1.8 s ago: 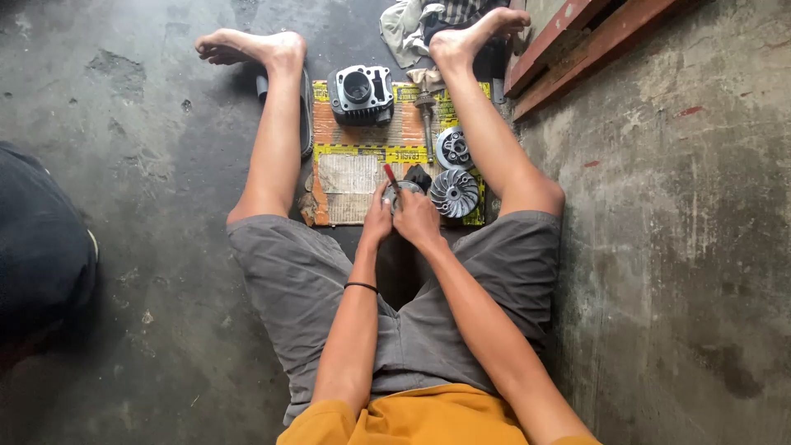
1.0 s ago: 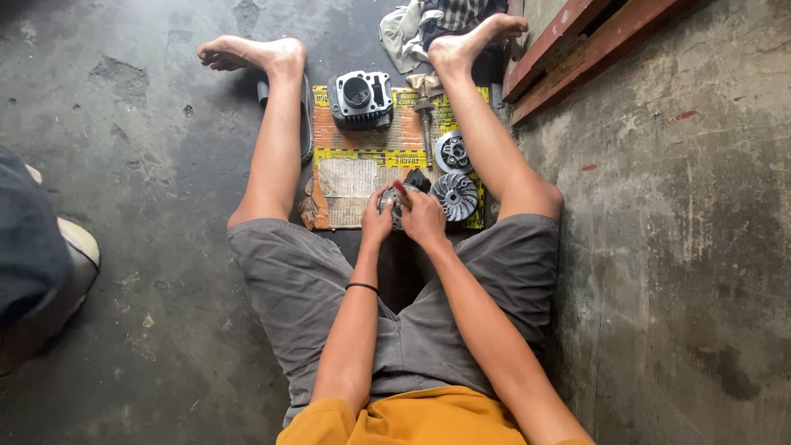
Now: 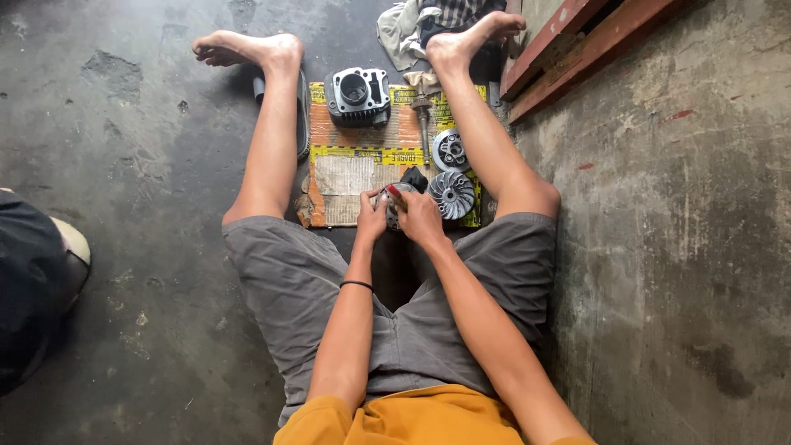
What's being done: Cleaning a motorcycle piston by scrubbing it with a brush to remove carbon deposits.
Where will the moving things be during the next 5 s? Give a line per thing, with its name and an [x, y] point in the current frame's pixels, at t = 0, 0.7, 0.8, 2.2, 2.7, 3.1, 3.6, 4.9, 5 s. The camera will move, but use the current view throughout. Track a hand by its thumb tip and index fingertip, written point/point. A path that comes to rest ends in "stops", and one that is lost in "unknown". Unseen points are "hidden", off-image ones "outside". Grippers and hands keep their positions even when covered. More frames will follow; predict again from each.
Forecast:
wooden paintbrush with red tip: [398, 199] [393, 196] [396, 188] [393, 209] [421, 184] [422, 182] [416, 184] [405, 192] [405, 192]
left hand: [195, 53]/[202, 56] [193, 57]/[203, 59] [193, 57]/[200, 57] [380, 199]/[384, 181] stops
right hand: [402, 206]/[399, 199] [404, 208]/[401, 198] [400, 210]/[403, 208] [392, 218]/[386, 201] [411, 198]/[416, 190] [417, 193]/[422, 191] [412, 194]/[416, 191] [398, 204]/[406, 205] [398, 204]/[406, 205]

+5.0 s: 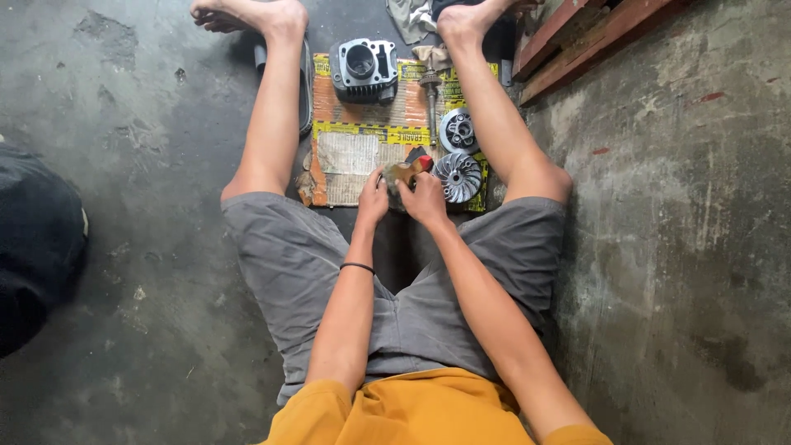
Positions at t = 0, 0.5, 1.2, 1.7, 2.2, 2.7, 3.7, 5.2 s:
wooden paintbrush with red tip: [407, 172] [407, 174] [407, 174] [405, 173] [408, 172] [410, 172] [428, 158] [413, 172]
right hand: [399, 184]/[408, 186] [402, 183]/[408, 181] [401, 187]/[409, 184] [399, 187]/[407, 183] [404, 185]/[410, 181] [405, 182]/[411, 178] [418, 170]/[426, 176] [405, 187]/[417, 193]

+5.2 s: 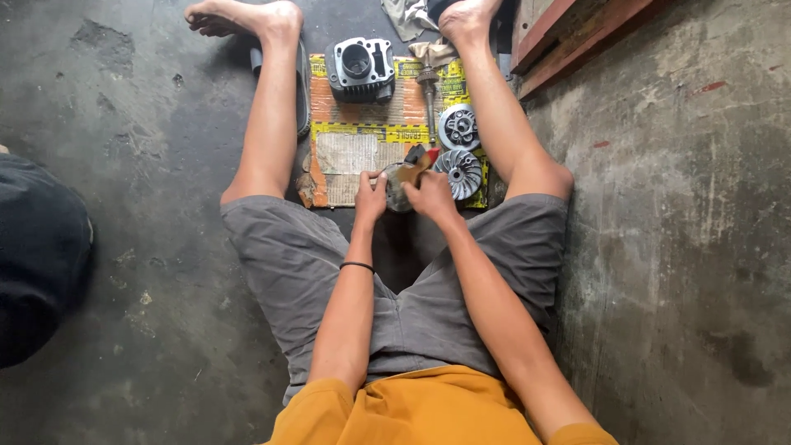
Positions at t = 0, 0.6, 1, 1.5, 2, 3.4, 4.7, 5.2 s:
wooden paintbrush with red tip: [414, 171] [416, 169] [410, 174] [415, 166] [411, 174] [422, 180] [440, 167] [430, 182]
left hand: [382, 174]/[380, 175] [384, 175]/[379, 175] [377, 176]/[378, 177] [380, 176]/[382, 171] [376, 178]/[379, 164] [392, 176]/[363, 174] [404, 202]/[384, 156] [393, 202]/[384, 152]
right hand: [406, 186]/[418, 192] [411, 181]/[421, 188] [399, 189]/[414, 193] [410, 183]/[417, 187] [402, 190]/[411, 189] [406, 201]/[413, 202] [427, 176]/[430, 161] [422, 199]/[417, 183]

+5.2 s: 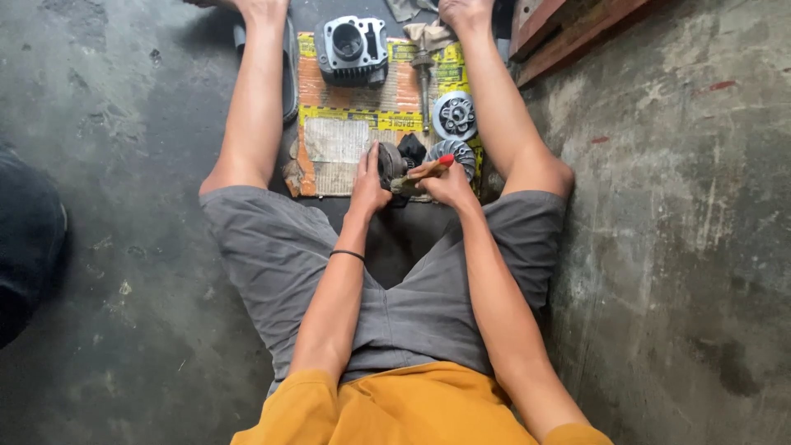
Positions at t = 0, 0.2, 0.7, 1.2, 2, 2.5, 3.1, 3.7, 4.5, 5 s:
wooden paintbrush with red tip: [423, 172] [426, 162] [430, 156] [427, 157] [432, 154] [417, 158] [406, 162] [398, 173] [390, 172] [392, 177]
round metal engine part with gear: [393, 169] [393, 168] [390, 163] [392, 166] [392, 164] [389, 168] [386, 172] [383, 171] [383, 161] [380, 159]
left hand: [385, 191]/[376, 140] [385, 196]/[382, 140] [389, 186]/[377, 146] [392, 186]/[380, 163] [388, 184]/[382, 161] [387, 180]/[372, 163] [385, 184]/[371, 162] [384, 185]/[374, 173] [386, 179]/[374, 155] [386, 176]/[371, 158]
right hand: [414, 189]/[410, 172] [414, 176]/[414, 156] [414, 166]/[415, 148] [415, 168]/[414, 151] [419, 164]/[421, 147] [406, 165]/[403, 148] [400, 163]/[394, 146] [394, 174]/[384, 162] [389, 177]/[381, 164] [386, 174]/[380, 162]

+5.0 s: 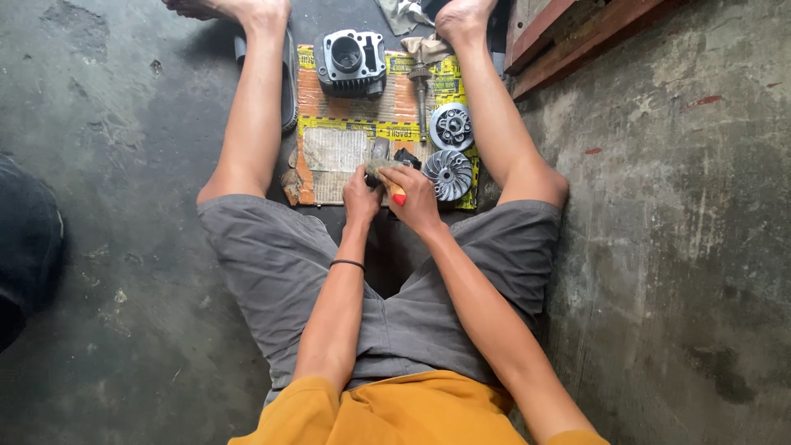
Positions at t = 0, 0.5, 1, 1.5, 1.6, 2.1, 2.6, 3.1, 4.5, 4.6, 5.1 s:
wooden paintbrush with red tip: [391, 185] [388, 186] [389, 186] [395, 180] [393, 179] [396, 179] [393, 174] [398, 171] [393, 181] [396, 178] [412, 163]
left hand: [385, 184]/[370, 166] [381, 186]/[370, 162] [383, 186]/[371, 158] [384, 186]/[371, 170] [384, 188]/[372, 171] [387, 185]/[374, 165] [383, 190]/[373, 179] [385, 186]/[373, 169] [389, 188]/[373, 163] [394, 189]/[373, 161] [395, 192]/[391, 171]
right hand: [385, 182]/[379, 170] [387, 192]/[378, 179] [386, 190]/[378, 176] [387, 174]/[384, 160] [387, 180]/[385, 165] [390, 180]/[386, 163] [389, 180]/[386, 166] [390, 173]/[387, 156] [394, 188]/[389, 176] [394, 188]/[390, 175] [403, 168]/[400, 155]

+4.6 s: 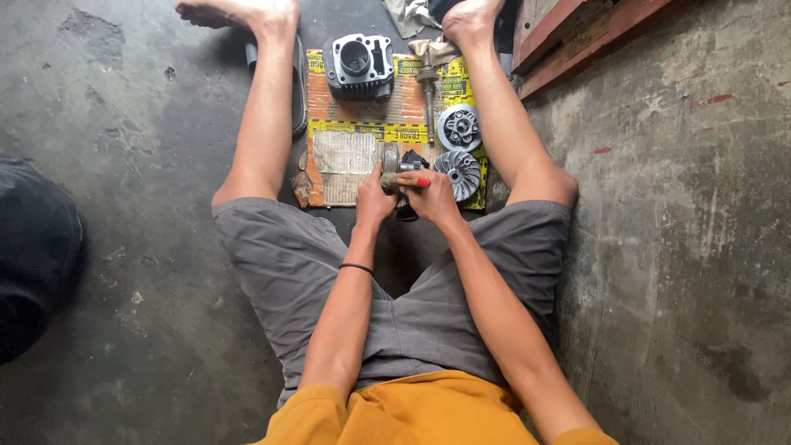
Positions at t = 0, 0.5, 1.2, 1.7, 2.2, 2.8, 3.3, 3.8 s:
wooden paintbrush with red tip: [404, 180] [420, 166] [416, 171] [403, 175] [408, 181] [407, 175] [404, 191] [416, 184]
left hand: [401, 191]/[380, 163] [403, 194]/[398, 173] [396, 186]/[390, 174] [385, 181]/[385, 173] [382, 162]/[378, 174] [377, 155]/[375, 165] [383, 163]/[381, 172] [400, 180]/[378, 135]
right hand: [402, 190]/[398, 177] [411, 170]/[408, 158] [401, 177]/[399, 163] [387, 185]/[386, 171] [392, 195]/[397, 182] [398, 182]/[396, 167] [405, 205]/[402, 194] [412, 194]/[422, 185]

